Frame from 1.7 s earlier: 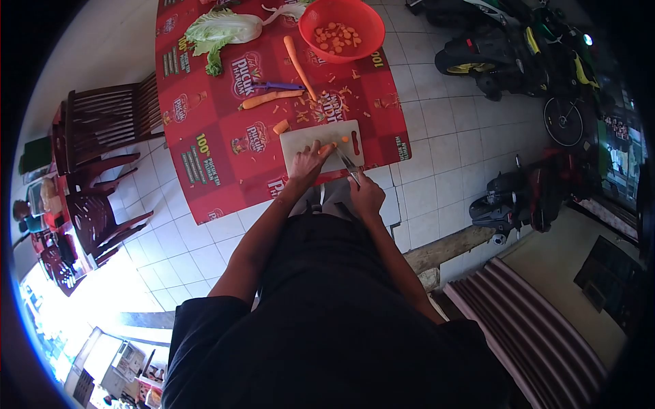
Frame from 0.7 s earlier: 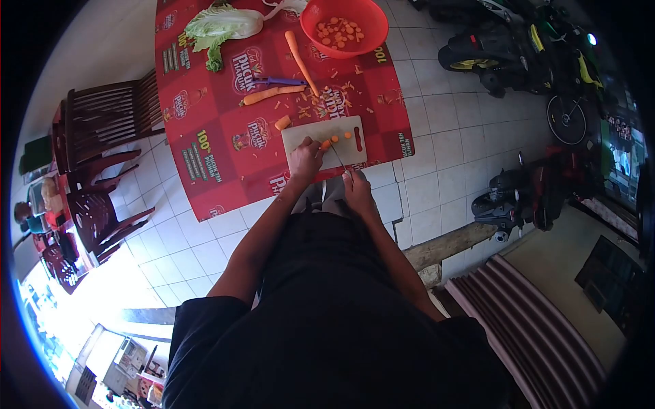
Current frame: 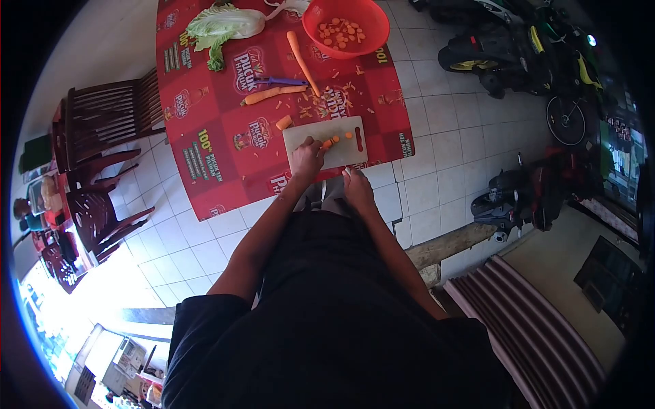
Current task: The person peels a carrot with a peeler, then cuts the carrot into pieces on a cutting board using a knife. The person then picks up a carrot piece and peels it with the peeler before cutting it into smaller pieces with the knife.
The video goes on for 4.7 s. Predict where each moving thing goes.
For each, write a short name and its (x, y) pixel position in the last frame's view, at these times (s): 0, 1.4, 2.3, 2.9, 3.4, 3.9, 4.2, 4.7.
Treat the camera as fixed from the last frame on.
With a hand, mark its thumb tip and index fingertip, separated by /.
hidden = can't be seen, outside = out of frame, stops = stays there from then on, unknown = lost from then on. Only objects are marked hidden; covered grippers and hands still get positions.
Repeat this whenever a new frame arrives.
small kitchen knife: (341, 163) (341, 160) (340, 160) (340, 160) (341, 161) (350, 159) (351, 159) (358, 158)
left hand: (326, 149)/(322, 147) (325, 151)/(320, 148) (324, 150)/(320, 148) (324, 150)/(320, 148) (323, 148)/(320, 146) (324, 149)/(322, 138) (320, 152)/(332, 135) (324, 150)/(321, 144)
right hand: (345, 171)/(350, 170) (345, 173)/(349, 176) (343, 172)/(347, 168) (343, 171)/(347, 167) (344, 169)/(350, 175) (351, 171)/(360, 169) (352, 171)/(360, 165) (359, 172)/(367, 179)

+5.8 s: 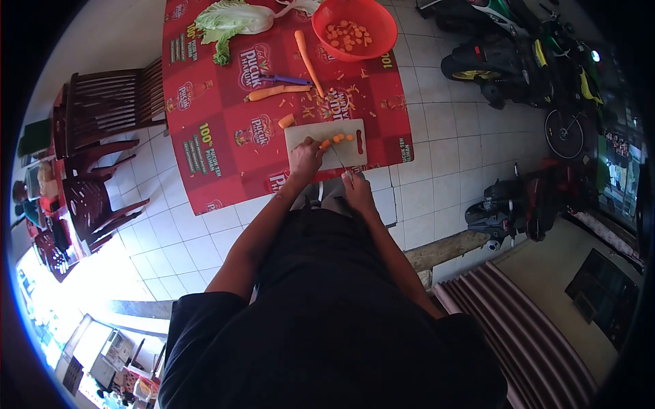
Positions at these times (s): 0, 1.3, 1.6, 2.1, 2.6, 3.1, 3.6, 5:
left hand: (324, 150)/(322, 145) (324, 150)/(322, 145) (324, 150)/(322, 145) (324, 150)/(323, 138) (320, 153)/(332, 132) (323, 150)/(319, 144) stops
right hand: (344, 173)/(347, 177) (343, 171)/(347, 174) (342, 171)/(347, 174) (351, 170)/(359, 174) (353, 171)/(362, 172) (346, 174)/(351, 177) stops

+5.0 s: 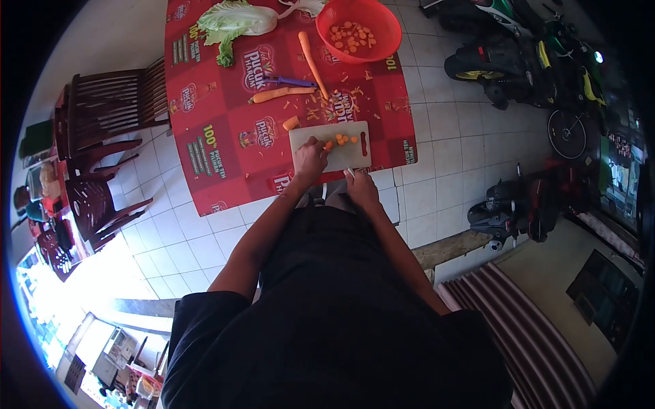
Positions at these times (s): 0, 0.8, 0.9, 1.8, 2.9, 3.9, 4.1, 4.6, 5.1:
small kitchen knife: (344, 164) (358, 159) (358, 159) (343, 164) stops
left hand: (327, 151)/(324, 148) (329, 154)/(331, 132) (331, 155)/(339, 134) (329, 151)/(326, 148) stops
right hand: (346, 171)/(352, 178) (358, 169)/(367, 175) (359, 169)/(368, 175) (348, 177)/(351, 180) (346, 175)/(349, 172) (345, 177)/(345, 158) stops

